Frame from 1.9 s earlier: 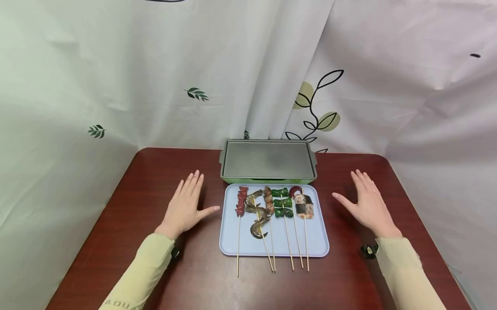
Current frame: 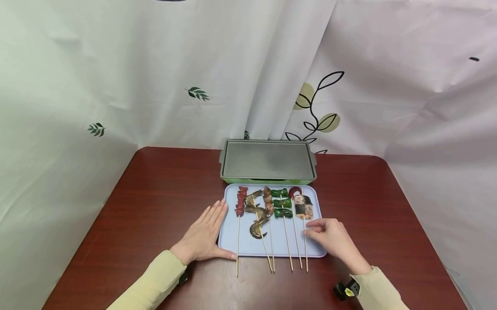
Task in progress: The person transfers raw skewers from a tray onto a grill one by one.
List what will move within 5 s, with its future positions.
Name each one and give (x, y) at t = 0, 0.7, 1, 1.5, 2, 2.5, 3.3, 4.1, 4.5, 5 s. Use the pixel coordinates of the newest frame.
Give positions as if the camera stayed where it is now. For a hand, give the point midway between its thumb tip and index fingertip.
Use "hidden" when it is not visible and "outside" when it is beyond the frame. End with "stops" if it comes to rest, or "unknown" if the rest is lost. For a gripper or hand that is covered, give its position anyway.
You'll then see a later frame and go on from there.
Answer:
fish chunk skewer: (304, 209) (304, 209) (306, 209) (312, 208) (316, 184) (302, 156) stops
right hand: (304, 232) (304, 235) (308, 234) (316, 234) (320, 210) (305, 174) (301, 173) (305, 169) (307, 187) (306, 216)

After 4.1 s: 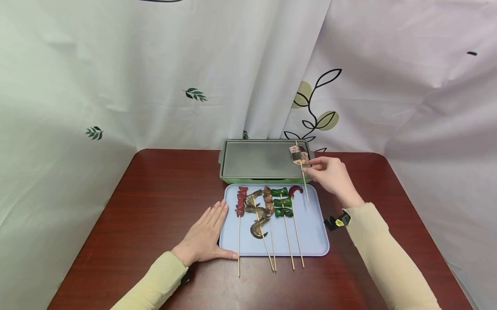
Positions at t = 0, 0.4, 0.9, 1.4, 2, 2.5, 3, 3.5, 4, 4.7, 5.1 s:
red octopus tentacle skewer: (292, 195) (292, 195) (292, 195) (292, 195) (292, 195) (292, 194) (293, 194) (285, 190) (279, 169) (283, 145) (284, 147)
right hand: (305, 168) (307, 185) (307, 214) (299, 233) (295, 240) (298, 240) (302, 240) (298, 240) (295, 217) (290, 177) (288, 176)

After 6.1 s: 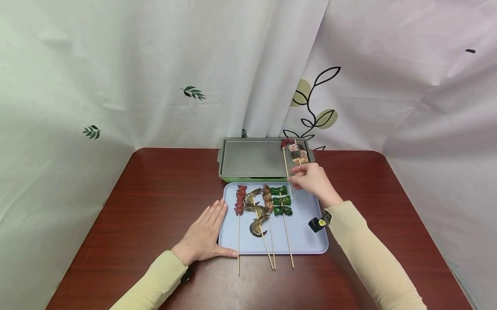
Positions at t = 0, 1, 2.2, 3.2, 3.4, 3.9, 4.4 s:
right hand: (288, 176) (293, 198) (288, 235) (285, 243) stops

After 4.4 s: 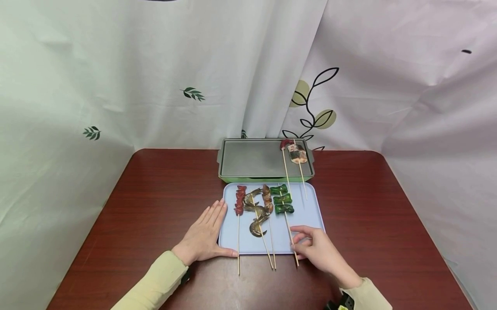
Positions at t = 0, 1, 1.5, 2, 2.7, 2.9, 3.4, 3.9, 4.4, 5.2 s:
green pepper skewer: (283, 201) (273, 199) (272, 184) (273, 164) (274, 156) stops
right hand: (288, 240) (283, 241) (283, 226) (279, 199) (275, 182) (275, 182) (275, 182) (277, 186) (280, 208) (275, 234)

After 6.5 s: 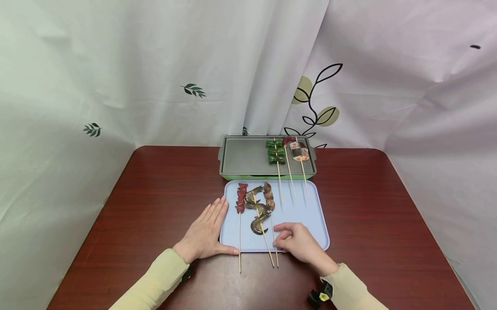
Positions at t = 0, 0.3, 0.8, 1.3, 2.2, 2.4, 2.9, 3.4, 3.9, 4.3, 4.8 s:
brown meat skewer: (269, 197) (270, 197) (270, 197) (270, 197) (263, 192) (263, 189) (264, 167) (264, 147) (265, 148) (263, 153) (263, 153)
right hand: (271, 239) (274, 237) (277, 238) (275, 239) (272, 239) (272, 236) (272, 213) (269, 188) (264, 179) (263, 183) (262, 184)

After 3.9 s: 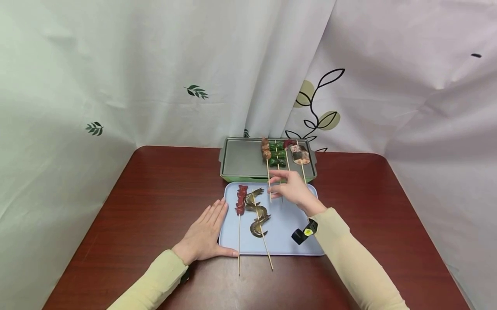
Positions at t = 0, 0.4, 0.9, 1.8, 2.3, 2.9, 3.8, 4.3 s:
right hand: (265, 182) (264, 185) (263, 186) (269, 199) (270, 222) (266, 238) (262, 249) (263, 249)

